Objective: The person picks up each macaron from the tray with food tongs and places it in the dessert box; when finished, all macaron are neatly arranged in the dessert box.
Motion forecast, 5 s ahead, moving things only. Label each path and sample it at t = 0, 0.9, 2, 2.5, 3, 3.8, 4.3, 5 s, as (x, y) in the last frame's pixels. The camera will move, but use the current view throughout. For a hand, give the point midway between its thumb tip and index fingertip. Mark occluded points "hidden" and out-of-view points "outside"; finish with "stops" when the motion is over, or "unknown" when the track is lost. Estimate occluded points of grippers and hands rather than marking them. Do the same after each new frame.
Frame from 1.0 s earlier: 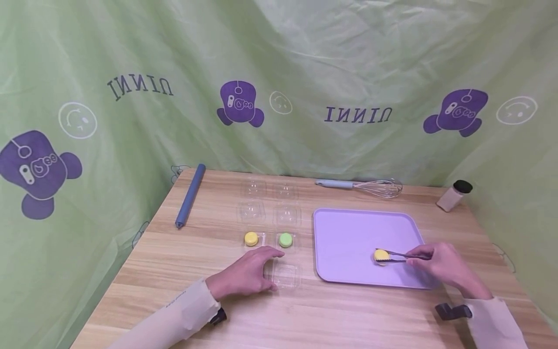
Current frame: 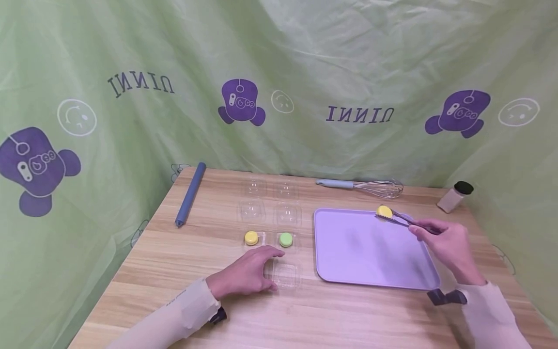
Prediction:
yellow macaron: (385, 212) (333, 207) (284, 265) (283, 270) stops
metal food tongs: (407, 222) (359, 215) (306, 262) (302, 265) (300, 266) (301, 266) (306, 261) (340, 222)
right hand: (413, 226) (363, 219) (310, 265) (306, 269) (303, 270) (304, 269) (311, 263) (345, 227)

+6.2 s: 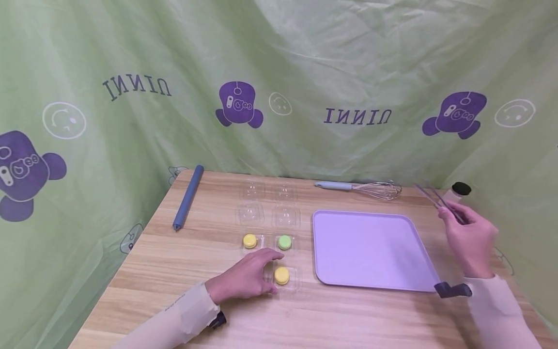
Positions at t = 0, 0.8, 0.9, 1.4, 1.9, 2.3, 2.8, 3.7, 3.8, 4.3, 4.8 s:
metal food tongs: (440, 204) (457, 236) (456, 240) (451, 243) (450, 244) stops
left hand: (280, 276) (280, 276) (280, 276) (279, 276) (279, 273) (273, 264) (254, 233) (224, 177) (225, 174) (233, 171) (238, 177)
right hand: (447, 206) (463, 235) (463, 237) (459, 239) (459, 239) (460, 241) (465, 226) (369, 151) (350, 148) (280, 157) (262, 174)

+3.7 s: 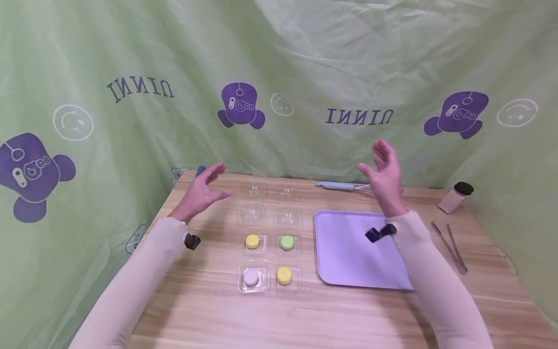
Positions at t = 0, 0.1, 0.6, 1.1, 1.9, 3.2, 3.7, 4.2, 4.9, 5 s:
clear plastic dome lid: (254, 191) (254, 191) (254, 191) (254, 191) (253, 191) (256, 175) (253, 187) (251, 193) (251, 214) (251, 219)
left hand: (226, 178) (227, 174) (235, 171) (240, 178) (244, 186) (240, 171) (248, 183) (244, 188) (243, 219) (244, 225)
right hand: (370, 151) (352, 148) (282, 157) (264, 174) (262, 183) (267, 166) (268, 186) (258, 192) (257, 216) (257, 223)

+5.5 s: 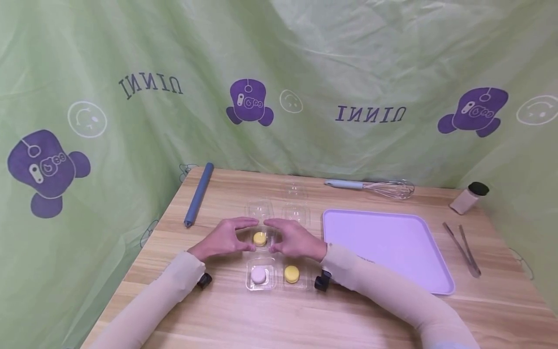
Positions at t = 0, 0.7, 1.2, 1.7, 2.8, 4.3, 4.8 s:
left hand: (257, 236) (257, 240) (257, 244) (257, 243) (251, 201) (287, 187) (288, 185)
right hand: (266, 237) (267, 241) (263, 243) (265, 242) (271, 205) (302, 187) (300, 187)

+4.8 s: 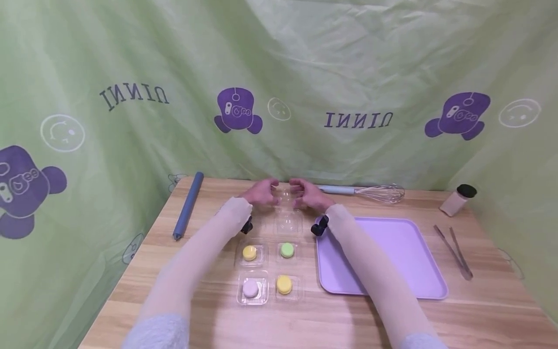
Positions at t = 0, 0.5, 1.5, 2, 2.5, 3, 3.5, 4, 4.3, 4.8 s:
clear plastic dome lid: (287, 194) (286, 190) (276, 198) (285, 213) (287, 228) (288, 243) (288, 245) stops
left hand: (279, 192) (270, 172) (272, 195) (276, 210) (282, 228) (284, 242) (284, 247) stops
right hand: (291, 193) (292, 183) (285, 201) (297, 205) (296, 229) (296, 244) (295, 248) stops

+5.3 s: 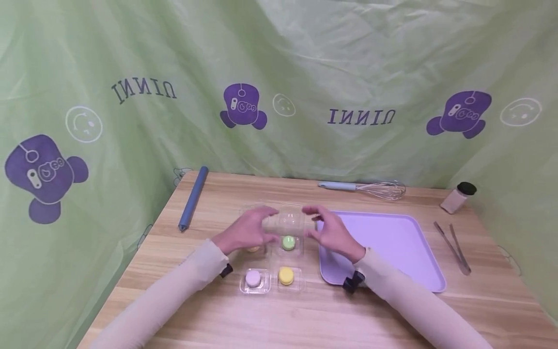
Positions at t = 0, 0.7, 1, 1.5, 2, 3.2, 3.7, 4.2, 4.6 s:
clear plastic dome lid: (254, 214) (254, 214) (254, 214) (255, 212) (255, 207) (258, 208) (257, 211) (257, 243) (257, 269)
left hand: (278, 226) (240, 198) (247, 209) (249, 212) (248, 206) (251, 198) (244, 210) (247, 244) (248, 271)
right hand: (303, 222) (267, 190) (262, 204) (262, 209) (260, 203) (268, 206) (271, 207) (265, 241) (262, 268)

